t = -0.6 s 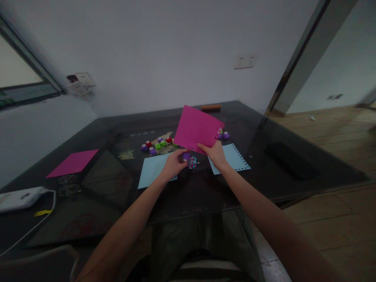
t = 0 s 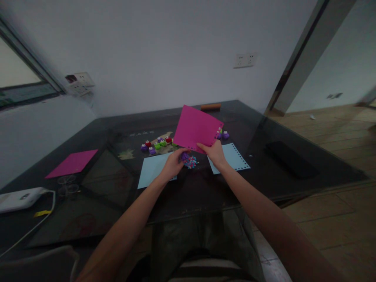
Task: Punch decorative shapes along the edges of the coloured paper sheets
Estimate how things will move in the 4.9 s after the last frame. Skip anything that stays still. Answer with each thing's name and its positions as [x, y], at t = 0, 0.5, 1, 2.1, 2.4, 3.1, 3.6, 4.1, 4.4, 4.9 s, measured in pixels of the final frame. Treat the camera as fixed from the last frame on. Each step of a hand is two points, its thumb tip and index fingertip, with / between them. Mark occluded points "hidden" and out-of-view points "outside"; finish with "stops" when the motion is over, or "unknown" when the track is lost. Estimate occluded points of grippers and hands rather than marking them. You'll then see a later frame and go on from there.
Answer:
pink punched paper sheet: [197, 130] [198, 129] [198, 129] [197, 129] [196, 131] [197, 130] [204, 123] [231, 133] [235, 129] [250, 124]
purple craft punch: [185, 157] [187, 158] [185, 155] [188, 156] [183, 153] [182, 154] [181, 155] [177, 148] [179, 144] [204, 134]
left hand: [183, 162]/[190, 151] [186, 163]/[191, 153] [187, 157]/[187, 149] [191, 159]/[191, 151] [187, 152]/[187, 150] [180, 148]/[184, 152] [180, 148]/[182, 151] [182, 149]/[181, 145] [183, 148]/[180, 143] [207, 138]/[206, 135]
right hand: [197, 143]/[200, 137] [197, 143]/[200, 138] [198, 143]/[200, 136] [198, 143]/[200, 137] [198, 142]/[200, 138] [198, 142]/[200, 138] [204, 137]/[205, 132] [232, 142]/[232, 141] [237, 139]/[237, 137] [249, 134]/[250, 131]

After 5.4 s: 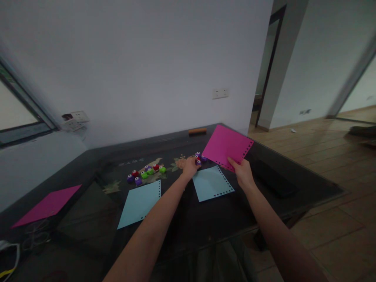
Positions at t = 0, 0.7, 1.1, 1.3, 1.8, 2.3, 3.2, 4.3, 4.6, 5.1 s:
pink punched paper sheet: [227, 146] [224, 150] [203, 167] [199, 170] [202, 171] [210, 170] [209, 181] stops
left hand: [200, 166]/[199, 163] [197, 162]/[197, 159] [189, 177]/[191, 179] [190, 181]/[188, 183] [192, 183]/[190, 184] [188, 180]/[189, 174] [197, 191]/[197, 184] [198, 194]/[198, 185] stops
right hand: [227, 158]/[228, 155] [224, 159]/[225, 155] [211, 174]/[209, 173] [209, 175]/[208, 173] [216, 167]/[218, 165] [220, 166]/[223, 164] [220, 174]/[221, 172] stops

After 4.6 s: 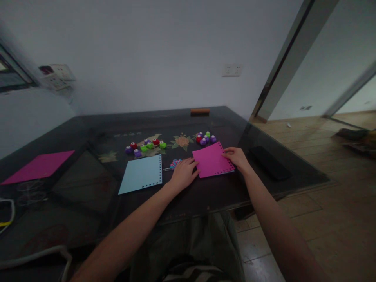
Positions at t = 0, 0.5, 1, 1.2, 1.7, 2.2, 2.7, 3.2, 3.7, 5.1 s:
light blue punched paper sheet: [142, 172] [142, 172] [142, 172] [142, 172] [142, 172] [142, 172] [142, 172] [142, 173] [141, 172] [150, 153]
left hand: [199, 171]/[199, 163] [199, 171]/[199, 163] [199, 171]/[199, 163] [199, 170]/[198, 162] [177, 155]/[180, 151] [133, 156]/[137, 154] [139, 171]/[140, 159] [140, 171]/[140, 159] [139, 171]/[139, 158] [145, 165]/[145, 169]
right hand: [221, 154]/[223, 153] [221, 154]/[222, 153] [224, 153]/[225, 150] [224, 155]/[224, 151] [223, 151]/[222, 148] [168, 153]/[166, 151] [153, 165]/[155, 156] [153, 163]/[154, 156] [156, 158]/[158, 158] [165, 139]/[168, 141]

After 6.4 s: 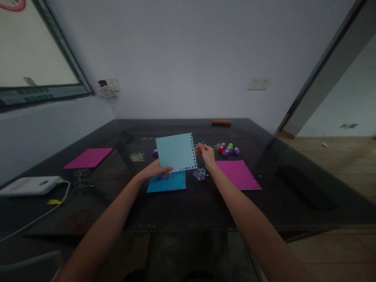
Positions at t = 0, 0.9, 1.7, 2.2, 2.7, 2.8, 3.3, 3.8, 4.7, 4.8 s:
light blue punched paper sheet: [176, 153] [163, 141] [161, 141] [182, 138] [184, 140] [186, 140] [187, 140] [190, 143] stops
green craft punch: hidden [186, 151] [192, 151] [203, 159] stops
left hand: [172, 170]/[169, 172] [166, 158]/[165, 164] [168, 156]/[166, 158] [191, 156]/[190, 155] [191, 158]/[190, 161] [192, 159]/[191, 162] [192, 160]/[191, 163] [194, 163]/[193, 162] [194, 163]/[193, 157] [194, 163]/[193, 157]
right hand: [199, 143]/[196, 150] [183, 155]/[187, 151] [188, 153]/[190, 150] [199, 165]/[202, 157] [201, 162]/[201, 157] [200, 163]/[201, 158] [201, 163]/[203, 158] [200, 164]/[202, 162] stops

